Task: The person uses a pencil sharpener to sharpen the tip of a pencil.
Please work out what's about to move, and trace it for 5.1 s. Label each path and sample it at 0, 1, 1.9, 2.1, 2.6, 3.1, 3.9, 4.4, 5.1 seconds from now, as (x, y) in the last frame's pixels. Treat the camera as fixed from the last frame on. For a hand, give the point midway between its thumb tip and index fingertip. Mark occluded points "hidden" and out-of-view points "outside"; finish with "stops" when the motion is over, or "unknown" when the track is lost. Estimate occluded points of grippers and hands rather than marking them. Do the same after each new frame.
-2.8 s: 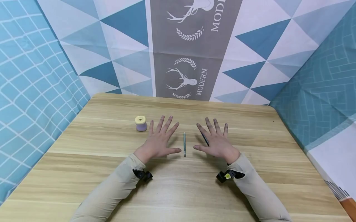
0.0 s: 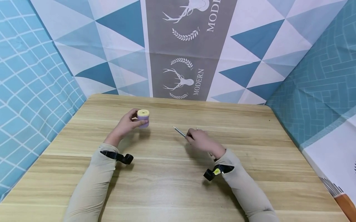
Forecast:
purple pencil sharpener with yellow top: (143, 118) (163, 124) (173, 135) (175, 137) (176, 139) (175, 139) (173, 138) (174, 140) (176, 141)
green pencil: (184, 136) (194, 128) (198, 139) (198, 141) (196, 141) (193, 140) (191, 139) (191, 142) (193, 142)
left hand: (141, 117) (160, 123) (171, 133) (173, 135) (174, 136) (174, 135) (173, 135) (176, 137) (176, 139)
right hand: (183, 138) (195, 134) (201, 141) (200, 143) (196, 142) (190, 140) (183, 140) (183, 143) (185, 143)

